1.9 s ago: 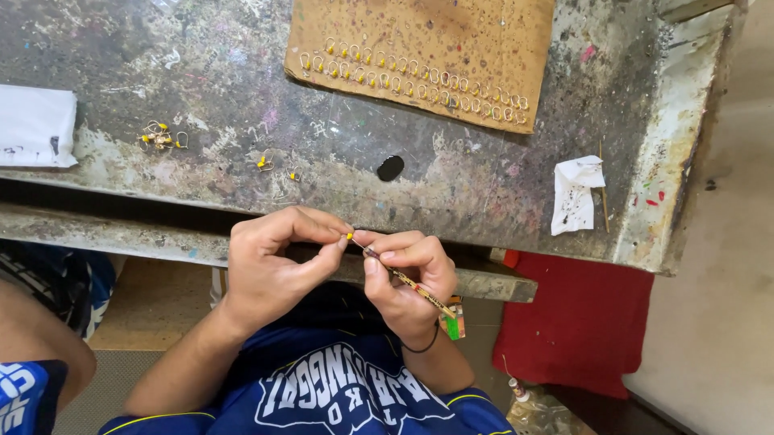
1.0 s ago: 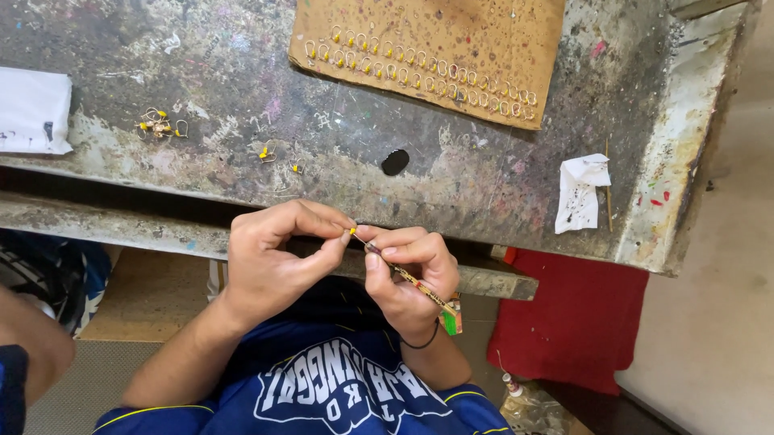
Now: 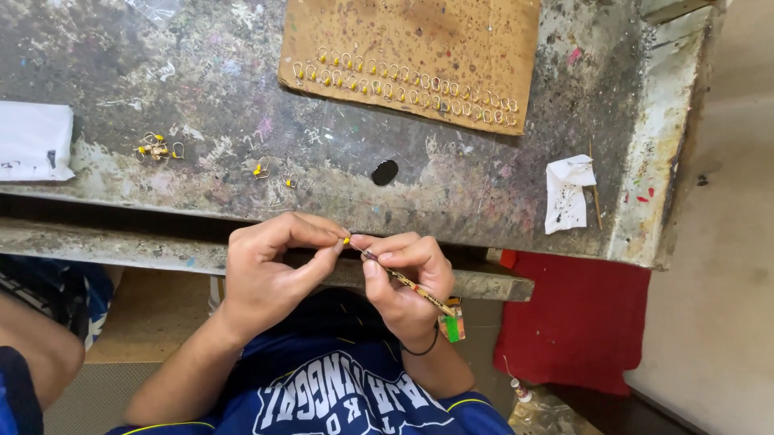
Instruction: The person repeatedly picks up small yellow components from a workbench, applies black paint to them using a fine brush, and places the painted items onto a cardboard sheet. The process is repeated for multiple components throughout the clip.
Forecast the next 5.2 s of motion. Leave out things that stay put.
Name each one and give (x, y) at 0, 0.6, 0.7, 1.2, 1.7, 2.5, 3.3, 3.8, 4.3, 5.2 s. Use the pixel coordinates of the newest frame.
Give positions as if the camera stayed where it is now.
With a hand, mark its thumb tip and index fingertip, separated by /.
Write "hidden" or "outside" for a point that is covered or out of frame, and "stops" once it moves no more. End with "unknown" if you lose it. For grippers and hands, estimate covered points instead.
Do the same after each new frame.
fine paintbrush with patterned handle: (404, 280) (404, 281) (402, 281) (404, 277) (439, 300) (615, 270) (448, 201) (461, 286) (404, 278) (401, 278)
right hand: (363, 259)/(381, 264) (362, 261)/(380, 266) (362, 261)/(381, 267) (363, 261)/(381, 266) (405, 273)/(424, 276) (585, 237)/(595, 239) (414, 181)/(420, 183) (415, 258)/(421, 255) (362, 263)/(381, 267) (361, 263)/(379, 266)

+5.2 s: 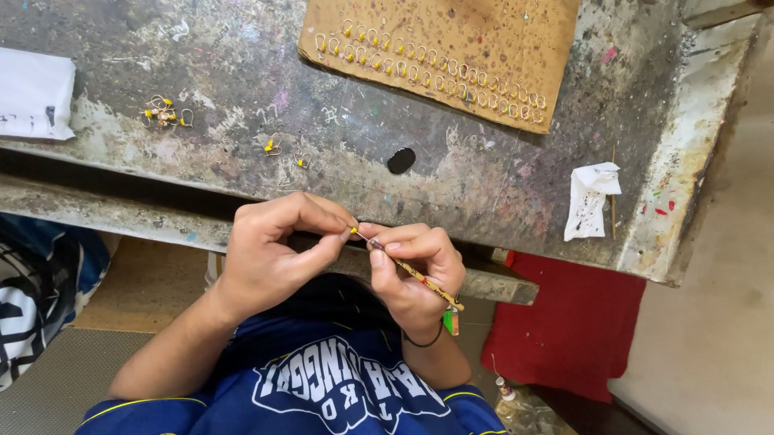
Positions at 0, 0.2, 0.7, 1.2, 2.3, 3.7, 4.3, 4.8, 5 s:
fine paintbrush with patterned handle: (410, 269) (410, 270) (410, 270) (428, 275) (469, 201) (403, 277) stops
right hand: (370, 250)/(389, 255) (372, 250)/(391, 255) (372, 250)/(390, 255) (393, 251)/(409, 253) (443, 183)/(451, 185) (364, 257)/(381, 262) stops

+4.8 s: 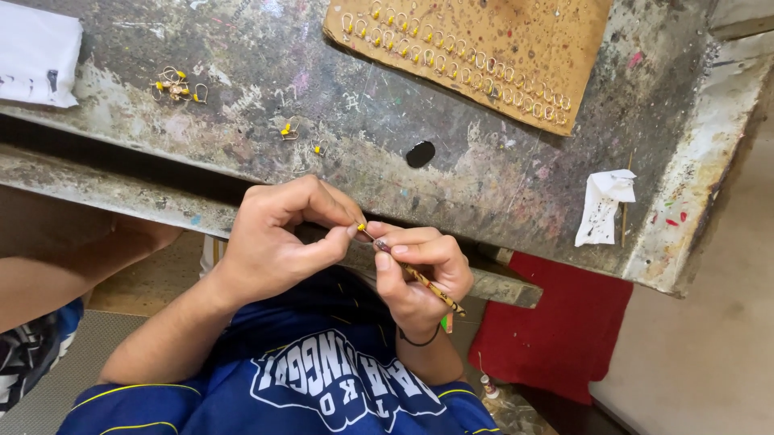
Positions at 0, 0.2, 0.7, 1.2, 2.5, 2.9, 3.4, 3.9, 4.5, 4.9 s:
fine paintbrush with patterned handle: (415, 273) (415, 273) (414, 274) (414, 274) (605, 247) (610, 279) (540, 296) stops
small yellow component with metal loop: (360, 227) (360, 228) (360, 228) (361, 227) outside (360, 5) (356, 9) (352, 11) (370, 10) (370, 10)
small yellow component with metal loop: (318, 149) (318, 149) (318, 149) (318, 149) (318, 149) (318, 149) (318, 149) (318, 149) (318, 149) (330, 178)
left hand: (352, 228)/(349, 224) (352, 229)/(349, 225) (351, 230)/(350, 224) (351, 230)/(349, 224) outside outside outside outside (336, 101)/(335, 82) (326, 152)/(321, 149)
right hand: (376, 252)/(392, 257) (377, 253)/(394, 257) (377, 253)/(394, 259) (374, 253)/(393, 259) (601, 213)/(613, 224) (604, 246)/(619, 250) (531, 270)/(541, 274) (531, 268)/(541, 271) (527, 267)/(534, 267) (525, 264)/(533, 265)

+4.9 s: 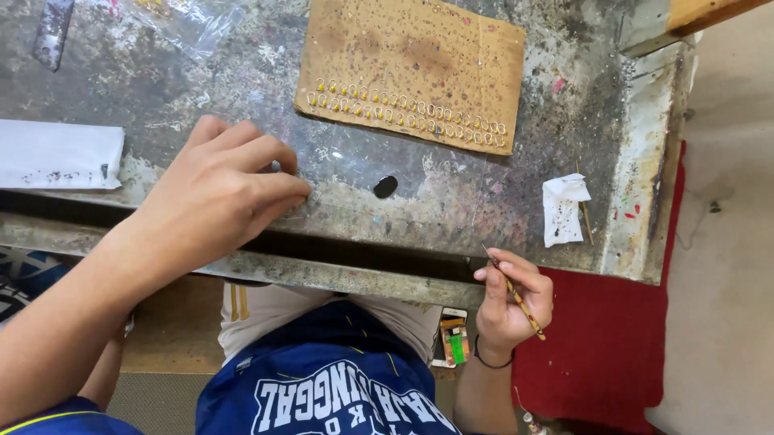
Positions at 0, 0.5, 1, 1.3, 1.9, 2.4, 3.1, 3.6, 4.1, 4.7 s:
fine paintbrush with patterned handle: (514, 292) (525, 307) (458, 213) (451, 208) (453, 211) (411, 291) (402, 290) stops
small yellow component with metal loop: (313, 216) (329, 243) (344, 269) (347, 262) (343, 255) (354, 252) stops
left hand: (304, 195)/(300, 193) (306, 208)/(310, 210) (338, 269)/(343, 275) (332, 267)/(342, 275) (342, 257)/(340, 256) (349, 253)/(347, 250) stops
right hand: (496, 270)/(505, 269) (505, 284)/(516, 281) (433, 201)/(430, 202) (430, 200)/(426, 201) (427, 198)/(428, 199) (383, 274)/(398, 278) (367, 272)/(380, 278) stops

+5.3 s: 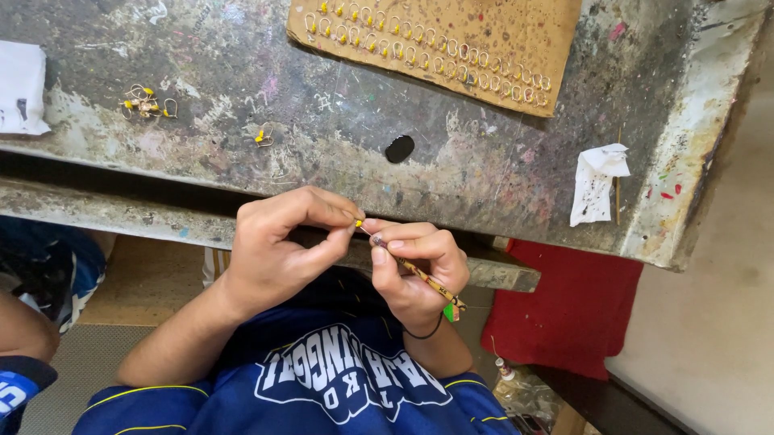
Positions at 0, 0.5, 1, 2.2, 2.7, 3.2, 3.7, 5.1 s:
fine paintbrush with patterned handle: (414, 268) (414, 269) (414, 268) (478, 195) (474, 187) (479, 187) (425, 269) (417, 262)
right hand: (372, 244)/(390, 253) (371, 245)/(389, 252) (372, 245)/(389, 251) (447, 171)/(451, 175) (445, 164)/(449, 170) (449, 166)/(453, 169) (385, 252)/(397, 252) (372, 243)/(388, 250)

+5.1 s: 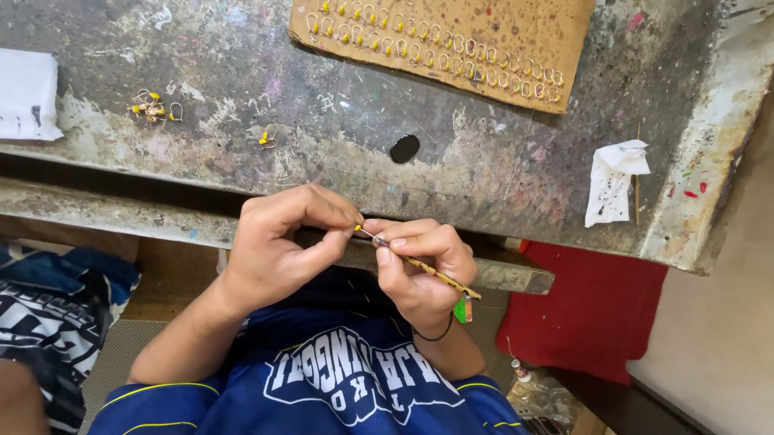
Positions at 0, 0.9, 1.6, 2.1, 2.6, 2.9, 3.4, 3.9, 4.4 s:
fine paintbrush with patterned handle: (421, 265) (420, 265) (423, 265) (428, 344) (387, 354) (376, 344) (377, 338) (387, 335) (403, 334)
small yellow component with metal loop: (357, 227) (356, 228) (359, 229) (357, 241) (371, 242) (371, 235) stops
left hand: (348, 227)/(349, 227) (347, 226)/(349, 228) (350, 228)/(350, 226) (351, 242)/(346, 241) (365, 240)/(356, 244) (361, 237)/(356, 241) (361, 233)/(360, 241) (359, 234)/(358, 244) (363, 234)/(362, 239)
right hand: (374, 245)/(391, 252) (374, 245)/(390, 252) (380, 247)/(395, 251) (388, 324)/(394, 322) (352, 339)/(358, 328) (345, 329)/(347, 321) (346, 314)/(348, 313) (356, 312)/(354, 316) (357, 320)/(365, 322)

